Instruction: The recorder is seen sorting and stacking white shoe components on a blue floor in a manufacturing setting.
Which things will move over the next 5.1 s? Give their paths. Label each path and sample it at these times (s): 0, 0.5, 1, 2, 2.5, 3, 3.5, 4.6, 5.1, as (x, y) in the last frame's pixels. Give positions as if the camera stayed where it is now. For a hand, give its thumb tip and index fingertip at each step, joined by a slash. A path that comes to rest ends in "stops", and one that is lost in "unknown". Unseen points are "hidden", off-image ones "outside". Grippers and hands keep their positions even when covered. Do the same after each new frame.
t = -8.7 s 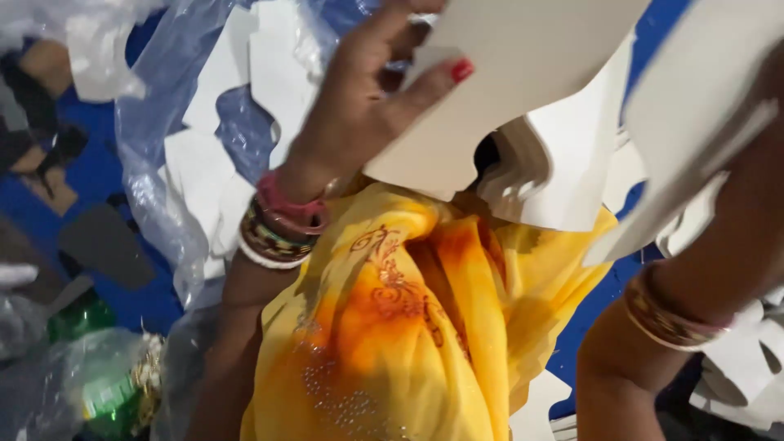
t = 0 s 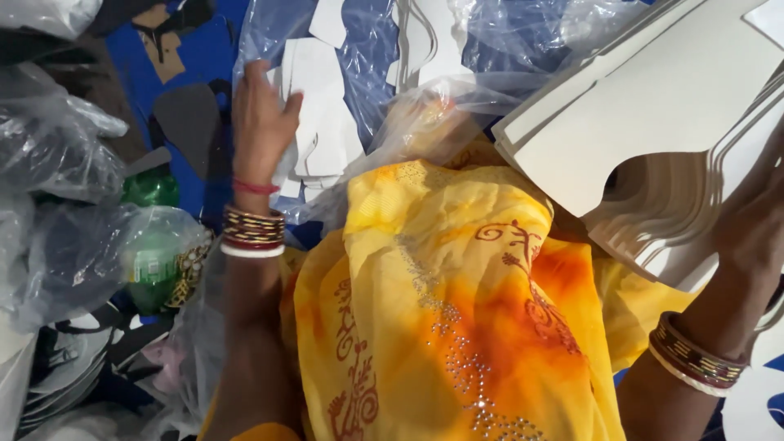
white curved lining piece: (431, 43) (453, 17) (456, 11) outside outside outside outside (604, 98) (601, 98)
left hand: (307, 93)/(283, 66) (453, 70)/(432, 37) (447, 27)/(439, 11) (435, 81)/(421, 13) (431, 111)/(442, 50) (483, 70)/outside outside (617, 94)/(649, 22) (616, 90)/(647, 21)

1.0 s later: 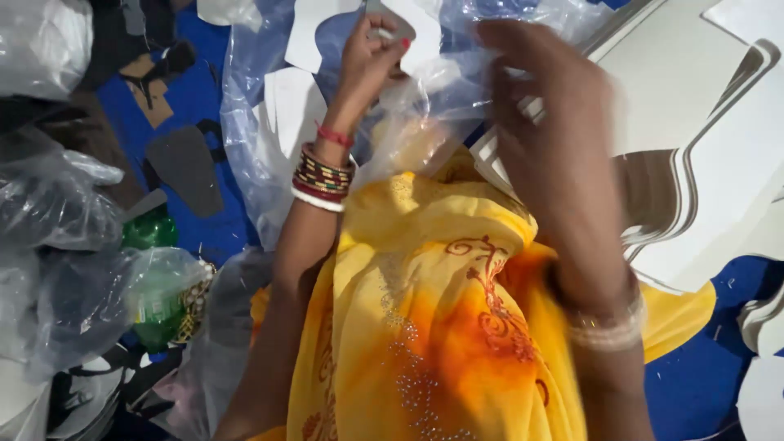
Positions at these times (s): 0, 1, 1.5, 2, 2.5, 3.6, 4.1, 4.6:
white curved lining piece: (414, 27) outside outside (470, 1) (542, 13) (581, 107) (580, 106) (580, 99)
left hand: (407, 45)/(397, 30) (403, 101)/(379, 35) (403, 129)/(406, 69) (435, 99)/(419, 14) outside (579, 104)/(603, 27) (577, 100)/(601, 26) (572, 100)/(597, 27)
right hand: (528, 58)/(528, 22) (386, 71)/(418, 29) unknown

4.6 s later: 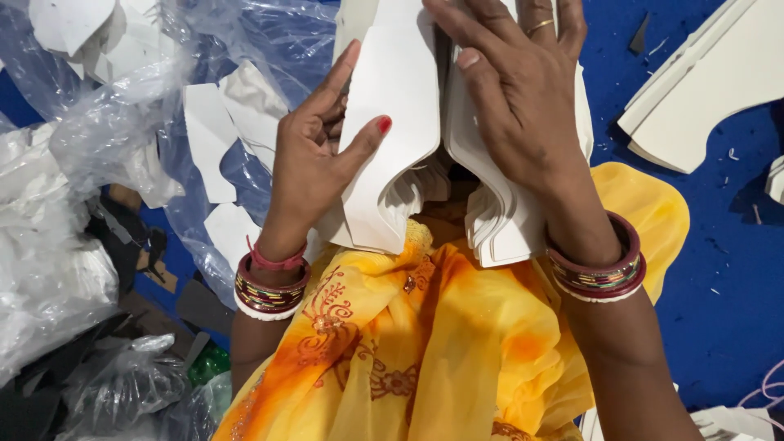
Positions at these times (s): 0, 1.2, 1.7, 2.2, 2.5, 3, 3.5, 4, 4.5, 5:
white curved lining piece: (392, 123) (372, 139) (364, 140) (375, 126) (425, 119) (425, 119) (425, 119) (425, 119) (425, 119) hidden
cream U-shaped shoe upper: (723, 80) (723, 80) (723, 80) (723, 80) (723, 80) (723, 80) outside outside outside (471, 103)
left hand: (389, 125)/(356, 41) (360, 207)/(352, 169) (366, 203)/(356, 171) (385, 202)/(353, 176) (443, 205)/(401, 115) (464, 114)/(457, 15) (484, 70)/outside (368, 75)/outside (360, 120)/outside (404, 97)/(362, 47)

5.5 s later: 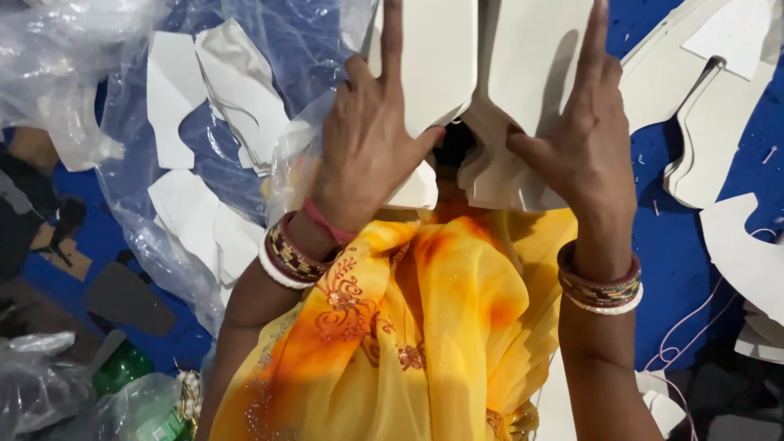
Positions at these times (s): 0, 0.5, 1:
cream U-shaped shoe upper: (478, 67) (423, 70) (359, 75)
white curved lining piece: (173, 96) (173, 96) (169, 69)
left hand: (434, 133)/(378, 7) (417, 124)/outside (174, 98)/(149, 93)
right hand: (497, 143)/(596, 14) (495, 152)/(575, 14) (378, 118)/(384, 58)

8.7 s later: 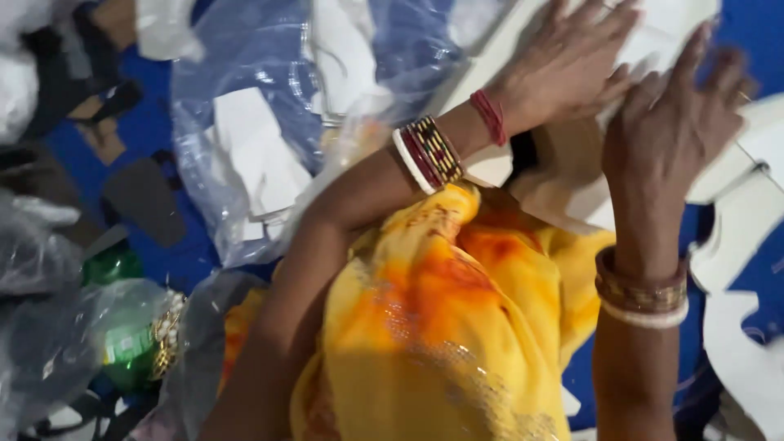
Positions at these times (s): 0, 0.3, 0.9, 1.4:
white curved lining piece: (345, 55) (345, 55) (341, 55) (293, 27)
left hand: (610, 52)/outside outside/(394, 4) (339, 102)/(328, 101) (285, 55)/(278, 48)
right hand: (640, 79)/(676, 38) (611, 111)/(647, 57) (297, 151)/(286, 134) (314, 100)/(321, 68)

